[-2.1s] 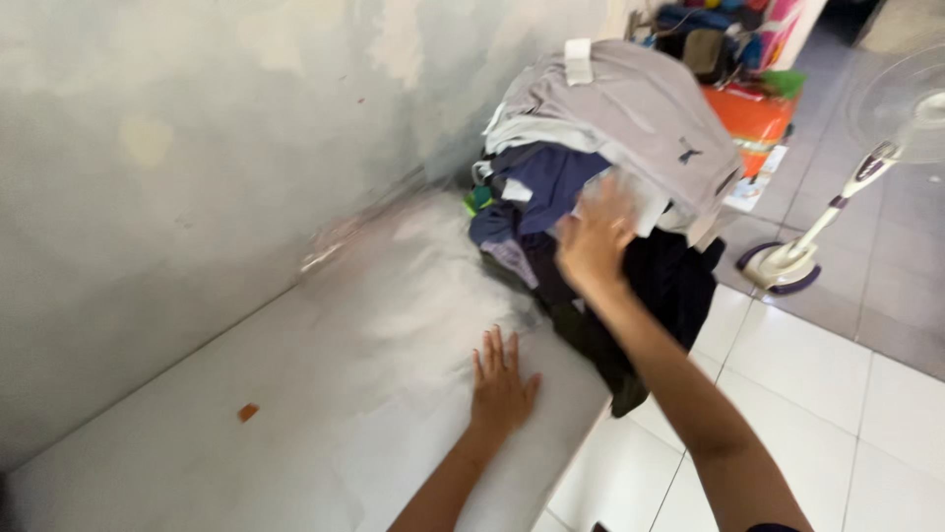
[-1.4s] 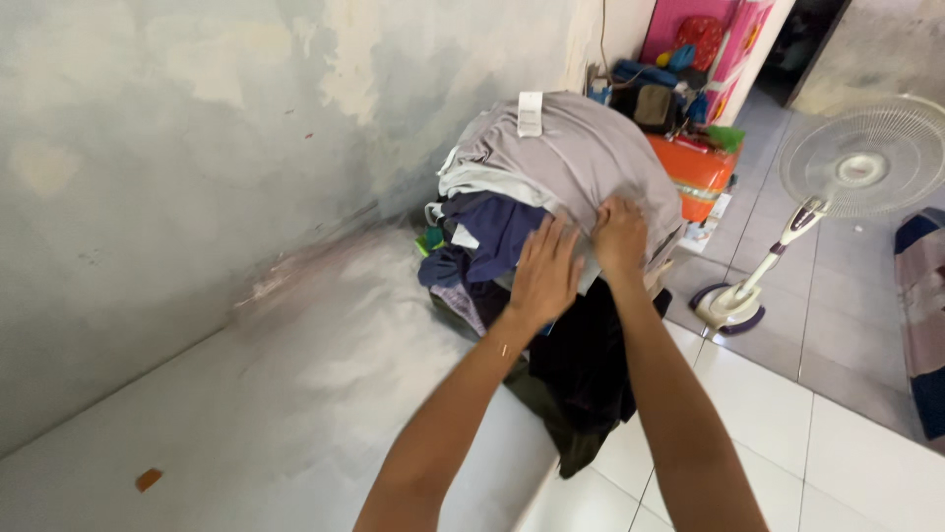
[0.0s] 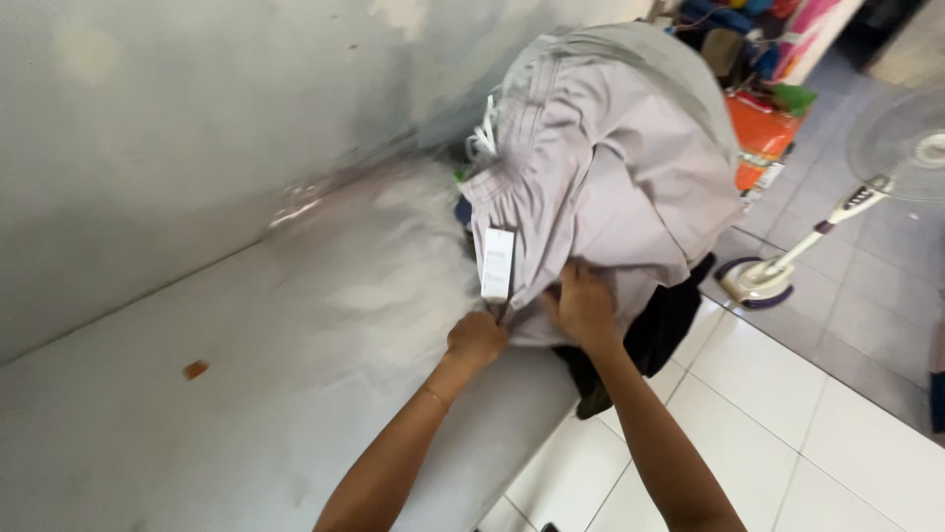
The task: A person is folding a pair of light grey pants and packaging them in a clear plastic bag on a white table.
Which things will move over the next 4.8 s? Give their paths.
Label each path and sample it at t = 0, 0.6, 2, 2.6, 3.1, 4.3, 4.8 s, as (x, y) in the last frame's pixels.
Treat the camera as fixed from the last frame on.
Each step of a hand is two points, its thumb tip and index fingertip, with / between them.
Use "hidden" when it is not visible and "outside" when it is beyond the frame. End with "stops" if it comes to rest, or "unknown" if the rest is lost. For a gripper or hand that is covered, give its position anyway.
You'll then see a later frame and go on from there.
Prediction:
light grey shorts: (591, 199) (483, 335) (309, 475) (286, 523) (302, 518) (183, 497) (223, 511)
left hand: (500, 333)/(494, 337) (357, 455)/(352, 468) (120, 527)/(130, 521) outside/(74, 511) outside outside outside
right hand: (544, 298)/(566, 269) (483, 372)/(486, 372) (298, 369)/(294, 365) (313, 386)/(315, 377) (417, 312)/(431, 305) (344, 438)/(350, 429) (318, 407)/(335, 390)

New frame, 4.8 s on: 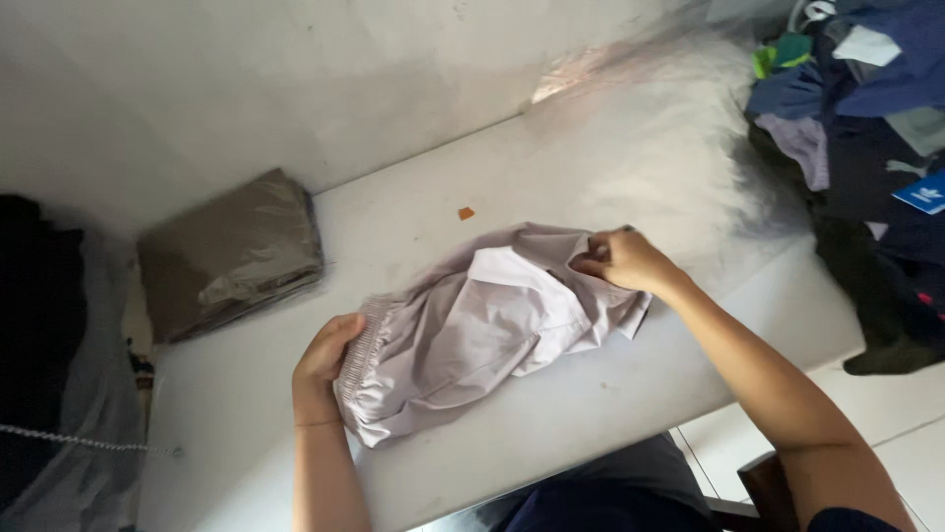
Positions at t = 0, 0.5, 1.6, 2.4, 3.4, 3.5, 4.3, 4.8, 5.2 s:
light grey shorts: (484, 325) (463, 347) (511, 334) (503, 310) (512, 342) (513, 353) (489, 343) (503, 313) (496, 308)
left hand: (370, 315)/(381, 323) (299, 414)/(351, 383) (369, 328)/(378, 349) (335, 357)/(349, 345) (386, 437)/(330, 375) (378, 423)/(344, 370) (349, 291)/(359, 284) (354, 299)/(355, 289) (350, 299)/(356, 299)
right hand: (573, 268)/(586, 259) (626, 318)/(645, 305) (627, 260)/(631, 254) (672, 241)/(656, 227) (678, 322)/(698, 318) (658, 297)/(665, 287) (575, 382)/(562, 321) (611, 198)/(607, 184) (600, 195)/(593, 202)

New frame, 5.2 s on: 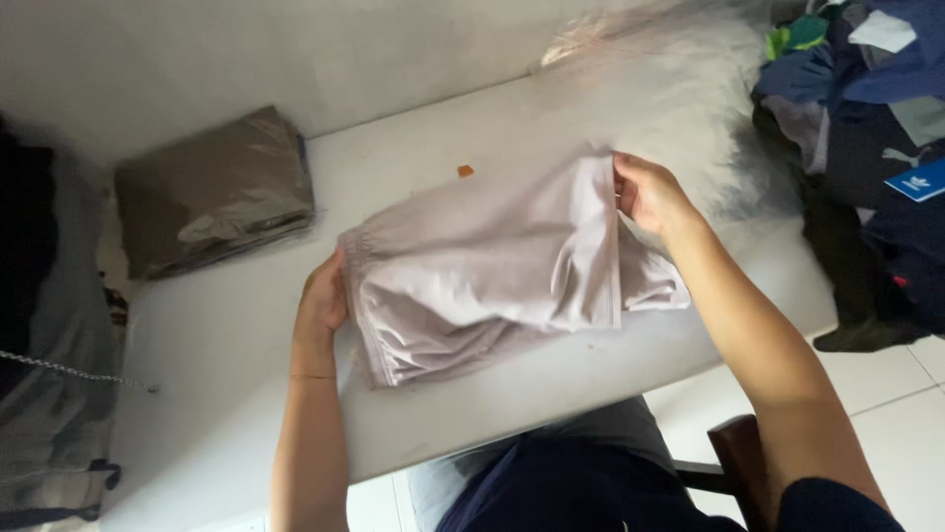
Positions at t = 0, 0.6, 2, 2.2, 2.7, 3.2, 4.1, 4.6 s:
light grey shorts: (495, 269) (501, 269) (504, 245) (502, 258) (505, 259) (493, 261) (509, 297) (505, 278)
left hand: (348, 247)/(353, 250) (374, 244)/(360, 246) (320, 298)/(329, 278) (355, 320)/(364, 296) (366, 336)/(374, 311) (331, 334)/(331, 308) (401, 276)/(376, 267) (374, 272)/(370, 271)
right hand: (610, 162)/(601, 169) (624, 191)/(637, 211) (678, 206)/(670, 210) (651, 270)/(651, 271) (647, 271)/(648, 278) (669, 252)/(666, 243) (566, 211)/(585, 189) (588, 191)/(585, 178)

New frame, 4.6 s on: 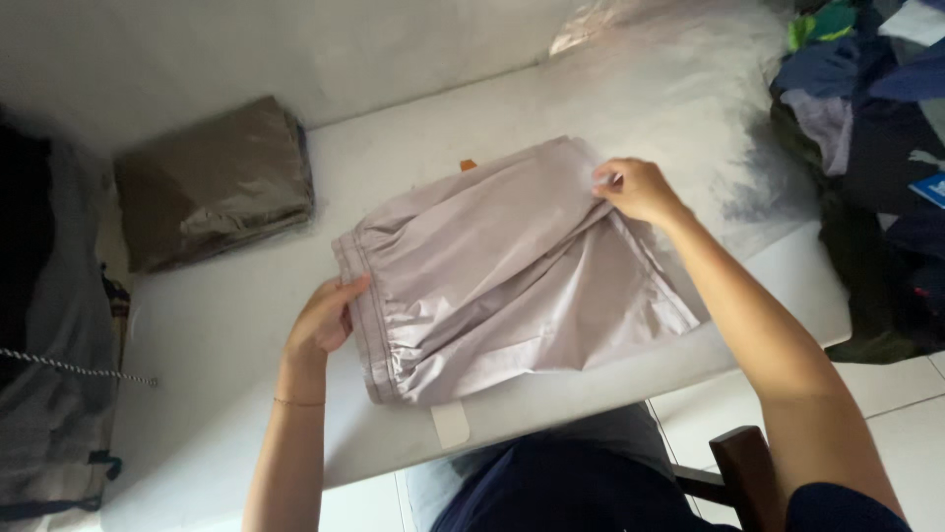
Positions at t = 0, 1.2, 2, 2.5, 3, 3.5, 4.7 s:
light grey shorts: (509, 278) (502, 300) (517, 300) (499, 254) (504, 258) (507, 263) (508, 252)
left hand: (374, 272)/(370, 269) (374, 382)/(364, 323) (349, 257)/(372, 281) (357, 227)/(313, 224) (350, 254)/(353, 258) (377, 318)/(378, 263) (376, 359)/(373, 251)
right hand: (598, 189)/(595, 176) (641, 340)/(624, 326) (595, 212)/(623, 202) (588, 177)/(610, 159) (605, 178)/(612, 172) (624, 228)/(612, 200) (427, 399)/(407, 351)

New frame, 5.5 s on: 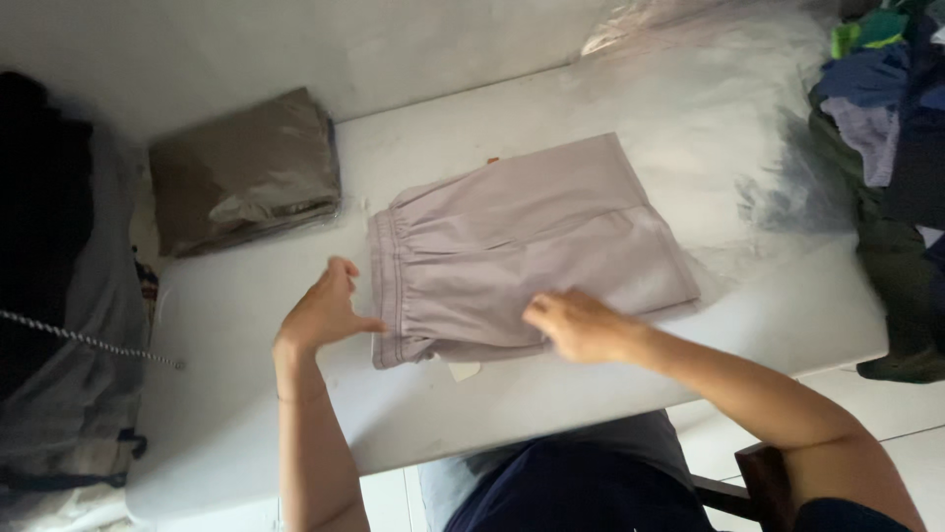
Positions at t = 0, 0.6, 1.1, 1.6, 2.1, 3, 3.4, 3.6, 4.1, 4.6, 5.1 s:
light grey shorts: (529, 248) (527, 247) (525, 251) (531, 258) (530, 269) (534, 268) stops
left hand: (389, 338)/(353, 280) (458, 328)/(470, 319) (456, 332)/(482, 324) (438, 296)/(451, 273) (439, 221)/(417, 207) (443, 243)/(433, 229) (425, 207)/(421, 214) (423, 215)/(421, 205) (430, 220)/(423, 198) (432, 203)/(419, 191) (434, 217)/(431, 190)
right hand: (555, 330)/(533, 324) (670, 298)/(646, 288) (689, 300)/(680, 300) (660, 289)/(654, 283) (593, 172)/(609, 158) (620, 172)/(607, 186) (592, 167)/(611, 161) (610, 152)/(620, 150) (609, 151)/(616, 149) (607, 170)/(607, 156) (603, 161)/(615, 154)

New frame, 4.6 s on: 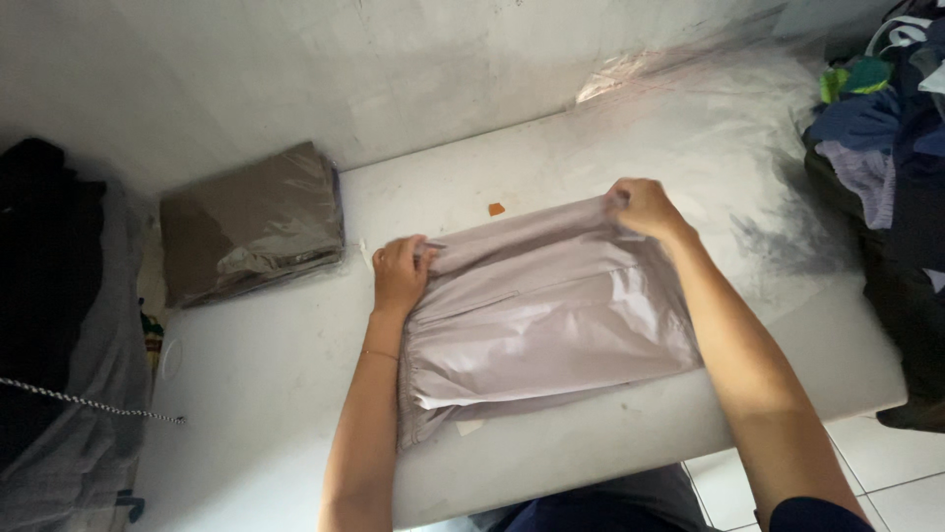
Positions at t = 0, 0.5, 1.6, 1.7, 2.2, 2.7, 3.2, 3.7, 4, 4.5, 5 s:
left hand: (436, 252)/(423, 239) (437, 264)/(434, 237) (460, 275)/(460, 255) (485, 290)/(481, 260) (469, 387)/(470, 362) (442, 428)/(453, 398) (421, 451)/(406, 415) (398, 388)/(390, 361) (381, 407)/(387, 378) (494, 333)/(497, 304) (574, 417)/(580, 359)
right hand: (609, 215)/(608, 201) (604, 205)/(616, 197) (596, 230)/(629, 203) (608, 250)/(628, 209) (589, 277)/(579, 251) (582, 288)/(595, 244) (583, 287)/(594, 243) (582, 285)/(593, 242) (579, 285)/(593, 242) (536, 323)/(528, 279) (620, 281)/(620, 266)

